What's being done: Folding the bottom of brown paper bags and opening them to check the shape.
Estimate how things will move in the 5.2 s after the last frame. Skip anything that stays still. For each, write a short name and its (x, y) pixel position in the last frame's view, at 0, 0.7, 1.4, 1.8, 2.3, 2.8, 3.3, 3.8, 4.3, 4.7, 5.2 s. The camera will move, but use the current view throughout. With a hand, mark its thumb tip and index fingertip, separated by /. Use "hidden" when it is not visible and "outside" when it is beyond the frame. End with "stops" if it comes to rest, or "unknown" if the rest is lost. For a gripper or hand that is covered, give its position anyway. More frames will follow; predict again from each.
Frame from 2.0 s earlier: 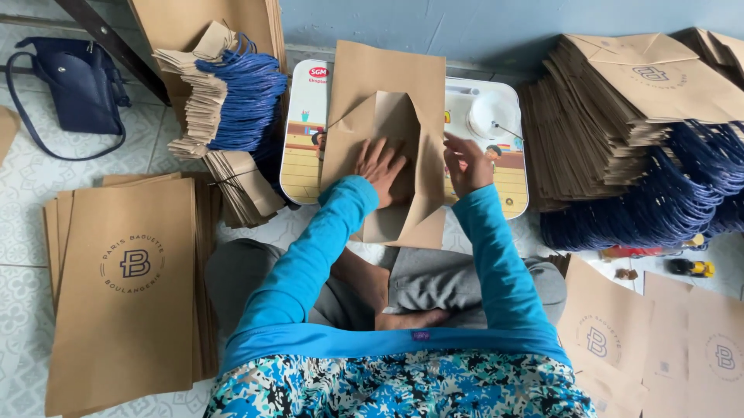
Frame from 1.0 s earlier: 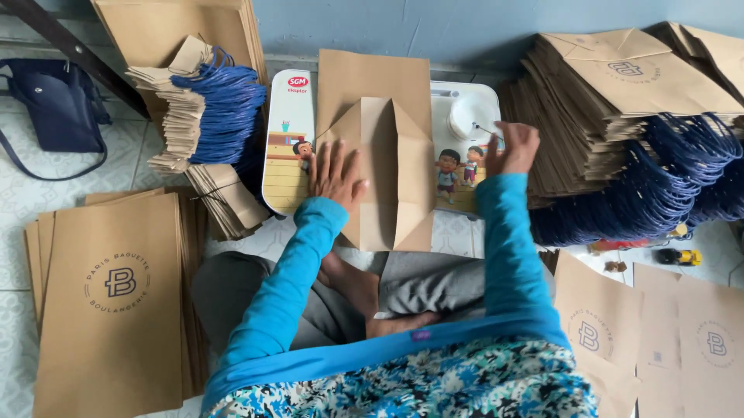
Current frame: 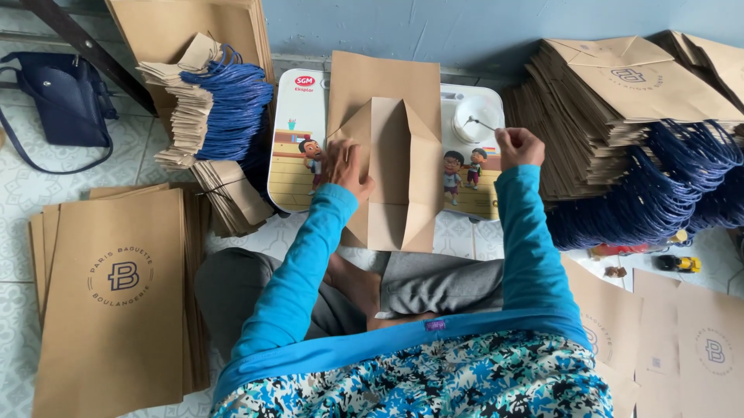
thin glue brush: (484, 124) (367, 155) (398, 154) (391, 148) (411, 154) (416, 151) (422, 148) (429, 144) (418, 160) (419, 164) (427, 148)
left hand: (371, 175)/(360, 149) (353, 158)/(349, 131) (356, 162)/(354, 133) (359, 168)/(355, 140) (362, 163)/(360, 148) (366, 167)/(362, 147) (364, 167)/(362, 147) (360, 168)/(358, 146) (361, 158)/(360, 135) (358, 140)/(368, 111) (353, 154)/(344, 135)
right hand: (499, 131)/(502, 134) (376, 153)/(378, 152) (408, 148)/(411, 148) (403, 141)/(402, 139) (413, 148)/(413, 144) (394, 129)/(402, 126) (388, 128)/(404, 126) (447, 115)/(434, 132) (440, 132)/(427, 118) (437, 132)/(426, 122) (441, 128)/(430, 138)

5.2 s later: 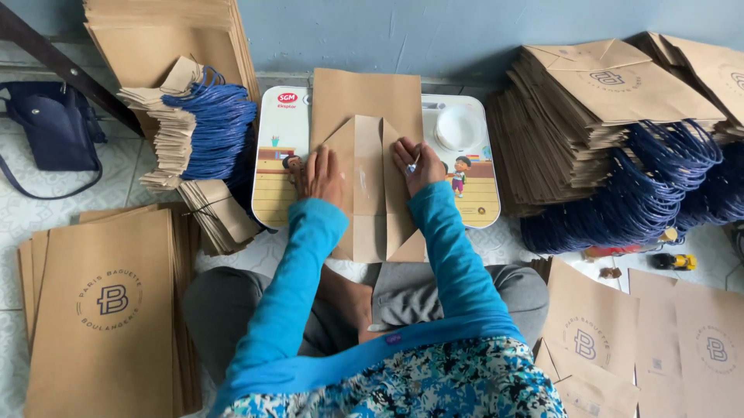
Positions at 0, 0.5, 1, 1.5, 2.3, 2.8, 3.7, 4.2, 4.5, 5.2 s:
thin glue brush: (415, 161) (468, 130) (460, 138) (403, 128) (331, 157) (370, 121) (385, 124) (421, 154) (409, 142) (425, 160)
left hand: (341, 170)/(332, 152) (345, 179)/(337, 161) (343, 179)/(337, 162) (341, 180)/(338, 167) (340, 189)/(338, 186) (340, 186)/(337, 187) (341, 185)/(339, 179) stops
right hand: (428, 142)/(417, 152) (478, 128)/(483, 123) (470, 133)/(478, 137) (426, 122)/(436, 127) (336, 158)/(342, 155) (379, 120)/(387, 120) (399, 127)/(407, 125) (434, 159)/(441, 157) (417, 144)/(420, 142) (438, 162)/(443, 160)

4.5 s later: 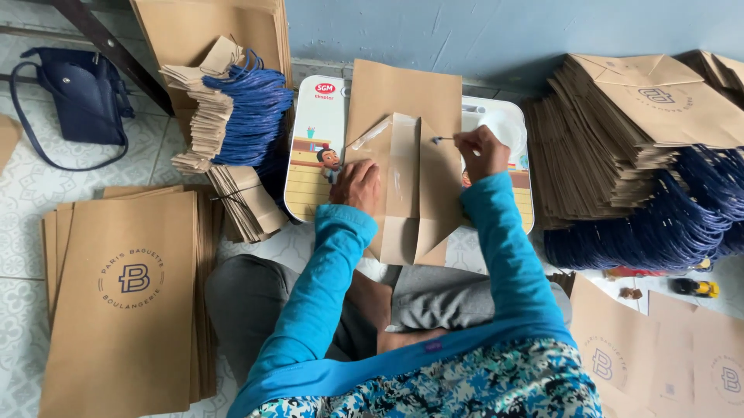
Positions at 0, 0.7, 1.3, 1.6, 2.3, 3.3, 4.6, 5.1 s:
brown paper bag with folded bottom: (403, 160) (403, 159) (398, 151) (397, 150) (392, 136) stops
thin glue brush: (449, 138) (462, 158) (490, 147) (506, 136) (500, 147) (466, 207) (444, 233) (444, 230)
left hand: (378, 174)/(377, 168) (378, 173)/(378, 168) (375, 165)/(378, 160) (373, 172)/(377, 161) (370, 167)/(373, 153) (371, 166)/(375, 152) (371, 167)/(374, 152) (362, 166)/(372, 150)
right hand: (456, 141)/(460, 139) (474, 161)/(480, 159) (498, 151)/(505, 147) (520, 138)/(525, 134) (520, 149)/(525, 146) (482, 209)/(499, 189) (463, 244)/(484, 221) (465, 242)/(501, 217)

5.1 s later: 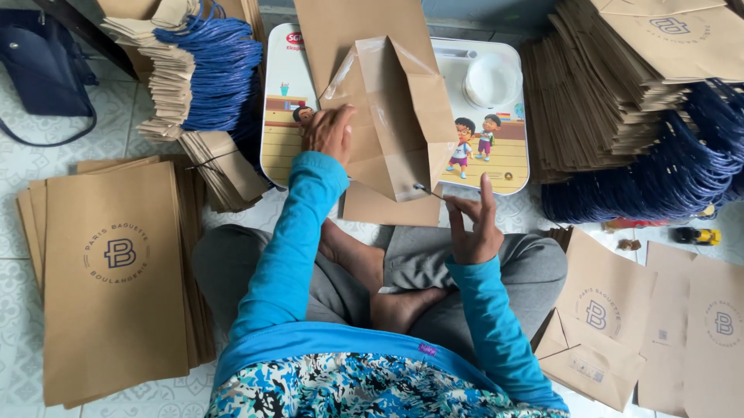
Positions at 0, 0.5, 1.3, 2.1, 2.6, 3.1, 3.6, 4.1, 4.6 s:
brown paper bag with folded bottom: (377, 88) (380, 92) (379, 93) (383, 92) (386, 97) (381, 103) stops
thin glue brush: (432, 194) (393, 185) (407, 196) (466, 129) (504, 87) stops
left hand: (346, 129)/(355, 111) (348, 133)/(358, 126) (350, 132)/(358, 127) (348, 130)/(358, 126) (345, 103)/(329, 76) (341, 109)/(339, 86) (342, 125)/(352, 117) (338, 137)/(348, 122) (359, 150)/(370, 138)
right hand: (454, 205)/(491, 177) (410, 186)/(418, 146) (425, 197)/(416, 176) (489, 152)/(503, 128) (435, 90)/(436, 51) (424, 106)/(424, 79) (430, 110)/(413, 102) (412, 134)/(406, 98) (417, 157)/(407, 138)

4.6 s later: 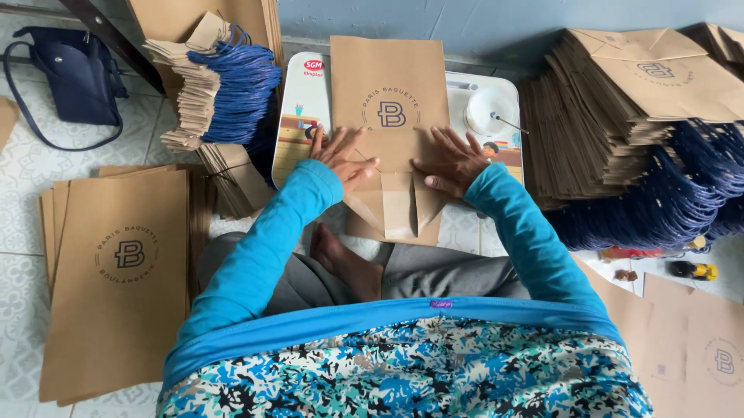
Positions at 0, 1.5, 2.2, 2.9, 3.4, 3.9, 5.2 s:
brown paper bag with folded bottom: (391, 132) (387, 108) (387, 113) (388, 109) (386, 109) (386, 103) (367, 178)
left hand: (368, 173)/(379, 162) (376, 177)/(382, 144) (377, 177)/(379, 147) (366, 193)/(361, 163) (344, 201)/(343, 178) (355, 168)/(366, 141) (349, 243)/(310, 223)
right hand: (424, 182)/(415, 164) (406, 165)/(407, 144) (448, 202)/(450, 185) (373, 167)/(380, 134) (348, 189)/(382, 130) (353, 184)/(383, 128) (425, 216)/(450, 187)

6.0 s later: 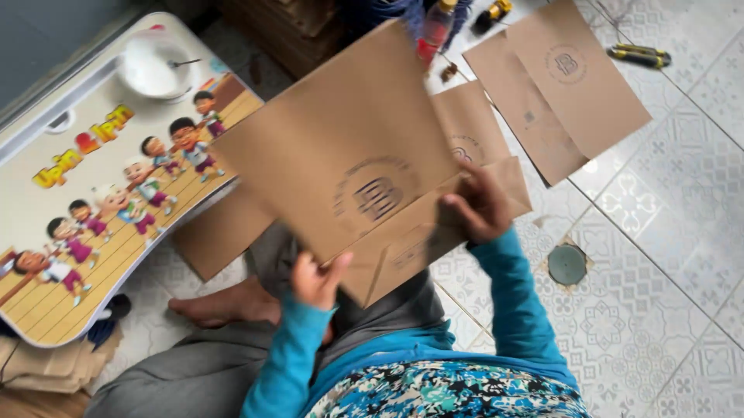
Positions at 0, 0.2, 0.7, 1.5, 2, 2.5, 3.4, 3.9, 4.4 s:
brown paper bag with folded bottom: (355, 168) (456, 146) (452, 164) (451, 165) (419, 163) stops
flat brown paper bag: outside outside outside outside outside (95, 416) outside outside (183, 203)
left hand: (362, 258)/(341, 260) (433, 216)/(396, 185) (451, 221)/(420, 200) (409, 243)/(394, 216) (152, 359)/(135, 351) outside outside outside (146, 359)/(46, 277)
right hand: (447, 198)/(458, 158) (514, 175)/(533, 146) (493, 170)/(512, 154) (478, 163)/(497, 141) (253, 275)/(232, 261) outside outside (59, 294)/(30, 284) (254, 295)/(264, 283)

